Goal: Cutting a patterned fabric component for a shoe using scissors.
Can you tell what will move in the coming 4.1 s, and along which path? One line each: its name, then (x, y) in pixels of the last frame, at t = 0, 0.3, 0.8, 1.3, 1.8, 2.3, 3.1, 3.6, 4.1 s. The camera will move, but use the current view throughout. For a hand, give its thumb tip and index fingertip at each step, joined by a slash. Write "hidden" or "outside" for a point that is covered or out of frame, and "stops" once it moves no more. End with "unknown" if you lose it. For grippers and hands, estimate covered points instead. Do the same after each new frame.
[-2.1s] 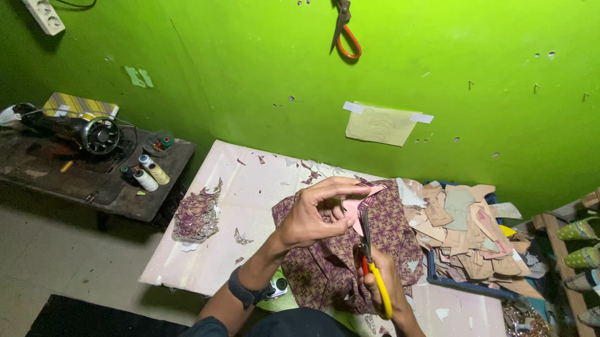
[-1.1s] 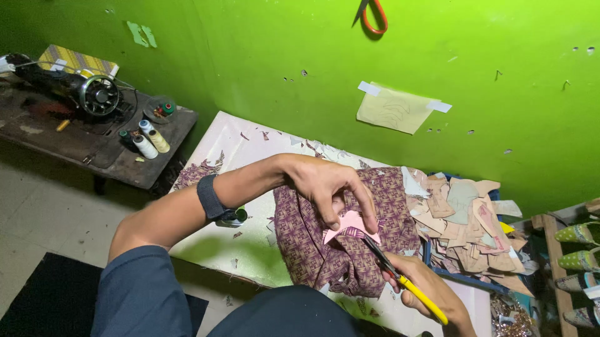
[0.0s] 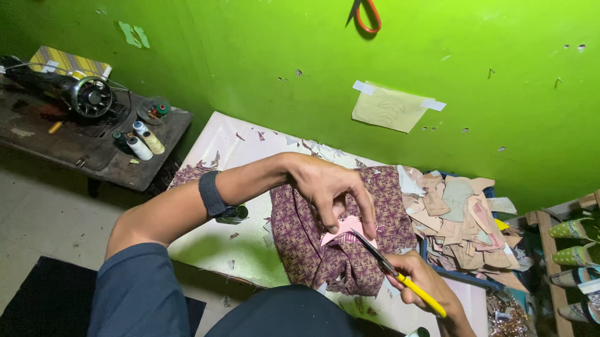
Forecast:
scissors with yellow and red handles: (396, 273) (396, 275) (397, 272) (398, 270) (395, 268) (385, 255) (376, 256) (375, 254) (370, 248)
small pink-backed fabric shoe piece: (350, 227) (352, 232) (356, 234) (359, 235) (354, 222) (347, 184) (350, 186) (352, 187) (357, 186)
left hand: (331, 232)/(371, 237) (333, 236)/(374, 240) (334, 241)/(379, 245) (340, 242)/(382, 246) (333, 230)/(375, 228) (342, 195)/(368, 171) (345, 198)/(364, 170) (348, 200)/(364, 171) (355, 201)/(365, 170)
right hand: (406, 295)/(404, 281) (397, 290)/(399, 279) (413, 297)/(406, 282) (406, 294)/(406, 281) (414, 293)/(393, 278) (390, 270)/(382, 269) (381, 264)/(372, 275) (379, 263)/(368, 270) (365, 258)/(362, 253)

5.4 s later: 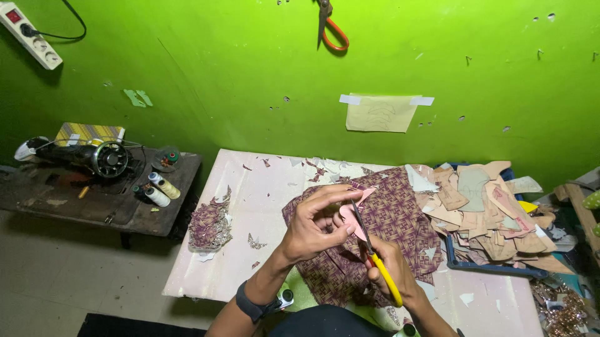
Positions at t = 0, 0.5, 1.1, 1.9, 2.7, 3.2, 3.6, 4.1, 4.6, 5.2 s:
scissors with yellow and red handles: (372, 254) (376, 262) (398, 272) (396, 276) (393, 270) (400, 271) (386, 267) (374, 266) (374, 264) (382, 253)
small pink-backed fabric shoe piece: (351, 213) (335, 206) (340, 234) (346, 254) (347, 246) (323, 210) (328, 210) (336, 209) (340, 212) (340, 216)
left hand: (349, 227)/(355, 194) (336, 221)/(343, 186) (323, 246)/(358, 227) (326, 264)/(365, 253) (332, 259)/(367, 246) (319, 227)/(335, 197) (327, 225)/(337, 194) (338, 224)/(343, 190) (341, 230)/(345, 192) (339, 234)/(346, 200)
right hand: (375, 272)/(365, 258) (380, 280)/(364, 261) (409, 298)/(401, 276) (406, 310)/(377, 266) (389, 294)/(400, 274) (421, 295)/(402, 281) (390, 283)/(386, 279) (374, 281)/(370, 272) (358, 284)/(379, 263) (360, 279)/(396, 254)

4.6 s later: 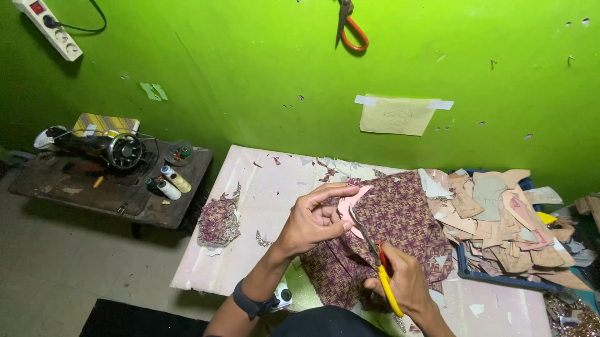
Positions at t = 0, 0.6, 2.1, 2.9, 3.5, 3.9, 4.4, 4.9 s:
scissors with yellow and red handles: (380, 262) (389, 252) (388, 256) (395, 254) (394, 254) (390, 255) (391, 263) (394, 230)
small pink-backed fabric shoe piece: (349, 208) (348, 212) (349, 221) (345, 213) (350, 226) (348, 216) (343, 206) (359, 235)
left hand: (349, 225)/(354, 188) (346, 229)/(355, 196) (345, 238)/(360, 206) (343, 230)/(354, 198) (345, 241)/(364, 215) (346, 232)/(361, 201) (346, 221)/(352, 186) (360, 247)/(366, 220)
right hand: (363, 281)/(385, 262) (366, 277)/(403, 254) (367, 282)/(402, 255) (373, 283)/(404, 246) (374, 283)/(409, 253) (372, 284)/(408, 263) (377, 281)/(397, 267) (366, 235)/(378, 233)

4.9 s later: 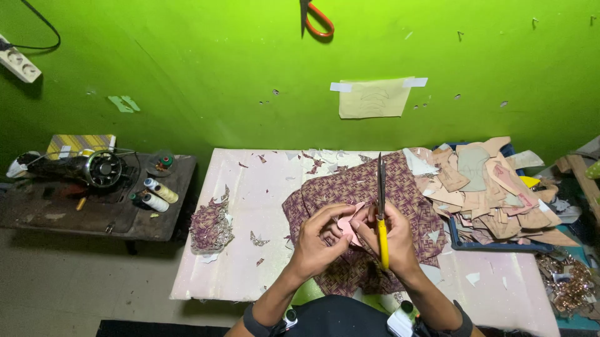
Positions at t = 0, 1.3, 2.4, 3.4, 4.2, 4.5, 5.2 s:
scissors with yellow and red handles: (382, 215) (366, 245) (362, 242) (376, 236) (452, 214) (462, 205) (474, 197)
small pink-backed fabric shoe piece: (347, 225) (324, 205) (334, 215) (337, 225) (402, 214) (422, 211) (431, 208)
left hand: (349, 237)/(352, 209) (329, 196)/(320, 191) (337, 203)/(329, 200) (338, 215)/(330, 213) (386, 207)/(387, 197) (412, 207)/(418, 201) (426, 208)/(420, 203)
right hand: (355, 223)/(366, 220) (352, 250)/(371, 248) (354, 251)/(361, 254) (346, 242)/(361, 243) (422, 222)/(435, 220) (434, 215)/(450, 214) (445, 210)/(460, 206)

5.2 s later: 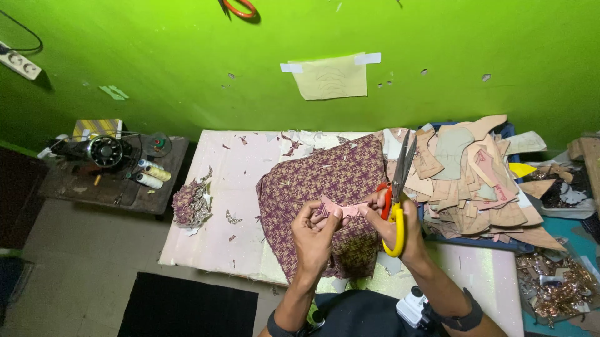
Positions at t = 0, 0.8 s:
scissors with yellow and red handles: (396, 198) (367, 207)
small pink-backed fabric shoe piece: (345, 210) (355, 230)
left hand: (336, 210)/(334, 204) (350, 235)/(350, 224)
right hand: (363, 212)/(379, 208) (353, 217)/(357, 205)

